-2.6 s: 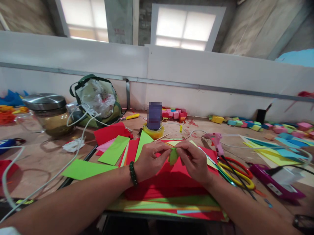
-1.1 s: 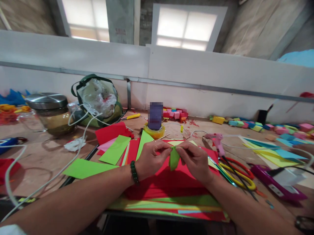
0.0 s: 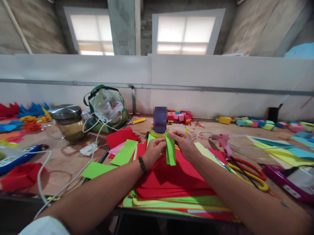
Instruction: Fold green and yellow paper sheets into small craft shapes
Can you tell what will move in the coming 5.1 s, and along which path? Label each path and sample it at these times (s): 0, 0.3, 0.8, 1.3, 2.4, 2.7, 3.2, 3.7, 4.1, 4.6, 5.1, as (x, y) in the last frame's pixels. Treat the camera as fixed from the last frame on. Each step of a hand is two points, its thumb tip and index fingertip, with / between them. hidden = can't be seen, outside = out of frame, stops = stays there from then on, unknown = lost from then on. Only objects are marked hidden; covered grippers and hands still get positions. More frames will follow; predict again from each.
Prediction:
folded green paper: (170, 149) (171, 149) (172, 152) (171, 154) (177, 148) (177, 145) (171, 148) (164, 138) (163, 138) (172, 143) (174, 148)
right hand: (168, 133)/(169, 137) (171, 133)/(171, 137) (171, 135)/(171, 140) (171, 135)/(170, 139) (176, 130)/(176, 135) (178, 128)/(178, 133) (172, 134)/(173, 137) (172, 142)/(176, 145) (171, 140)/(173, 145) (179, 137)/(178, 140) (179, 139)/(182, 144)

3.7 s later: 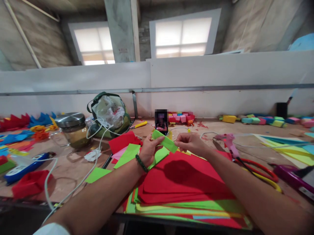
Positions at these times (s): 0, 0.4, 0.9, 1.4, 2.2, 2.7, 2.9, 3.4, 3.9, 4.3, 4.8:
folded green paper: (165, 141) (164, 141) (173, 145) (175, 151) (180, 160) (179, 164) (180, 166) (178, 164) (177, 164) (177, 163) (176, 161)
left hand: (166, 137)/(161, 136) (169, 137)/(166, 137) (179, 148)/(176, 145) (183, 155)/(179, 154) (187, 161)/(185, 164) (188, 164)/(180, 169) (189, 167)/(181, 170) (187, 166)/(182, 169) (186, 165)/(181, 168) (186, 164)/(182, 167) (186, 163)/(180, 166)
right hand: (174, 144)/(178, 148) (172, 142)/(174, 148) (179, 139)/(179, 143) (180, 142)/(183, 146) (186, 150)/(183, 154) (186, 152)/(186, 157) (187, 154)/(186, 158) (185, 153)/(186, 157) (184, 152)/(186, 156) (187, 155)/(189, 161) (184, 151)/(190, 161)

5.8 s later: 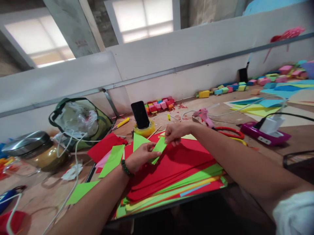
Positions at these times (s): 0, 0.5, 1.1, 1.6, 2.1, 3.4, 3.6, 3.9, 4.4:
folded green paper: (158, 149) (157, 148) (162, 153) (164, 151) (163, 154) (164, 152) (162, 155) (160, 158) (159, 160)
left hand: (165, 153)/(161, 150) (163, 153)/(160, 154) (164, 164)/(158, 147) (165, 165)/(169, 161) (164, 158)/(165, 160) (164, 162)/(170, 158) (160, 170)/(167, 166) (160, 174)/(165, 168) (160, 175)/(164, 166)
right hand: (164, 146)/(170, 144) (164, 143)/(169, 142) (167, 152)/(174, 149) (167, 154)/(177, 149) unknown

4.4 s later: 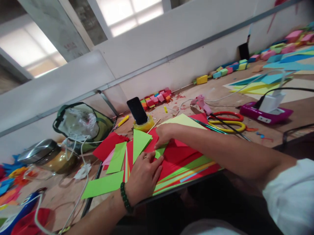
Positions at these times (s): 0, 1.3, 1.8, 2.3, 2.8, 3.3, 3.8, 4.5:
folded green paper: (159, 152) (159, 151) (162, 147) (161, 149) (162, 147) (161, 147) (160, 146) (159, 142)
left hand: (161, 165)/(164, 157) (161, 167)/(162, 162) (165, 160)/(166, 156) (162, 156)/(161, 158) (162, 158)/(166, 153) (160, 163)/(164, 162) (164, 155)/(159, 146) (154, 148)/(156, 145)
right hand: (156, 152)/(164, 143) (162, 148)/(170, 142) (166, 151)/(170, 143) (158, 147)/(168, 143) (159, 145)/(167, 142) (158, 143)/(164, 141) (170, 150)/(166, 139) (167, 138)/(165, 137)

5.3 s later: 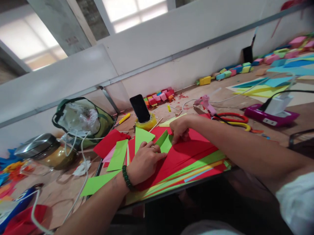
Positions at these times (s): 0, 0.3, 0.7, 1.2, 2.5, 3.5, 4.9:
folded green paper: (164, 142) (165, 144) (162, 145) (164, 145) (151, 130) (142, 125) (145, 127)
left hand: (156, 157)/(168, 157) (154, 163)/(166, 161) (156, 167)/(169, 162) (159, 161)/(158, 165) (149, 141)/(151, 134) (142, 132)/(129, 118) (143, 132)/(143, 134)
right hand: (172, 149)/(182, 141) (176, 143)/(186, 135) (167, 156)/(175, 149) (176, 136)/(182, 130) (154, 128)/(155, 129) (147, 125)/(149, 114) (147, 131)/(149, 129)

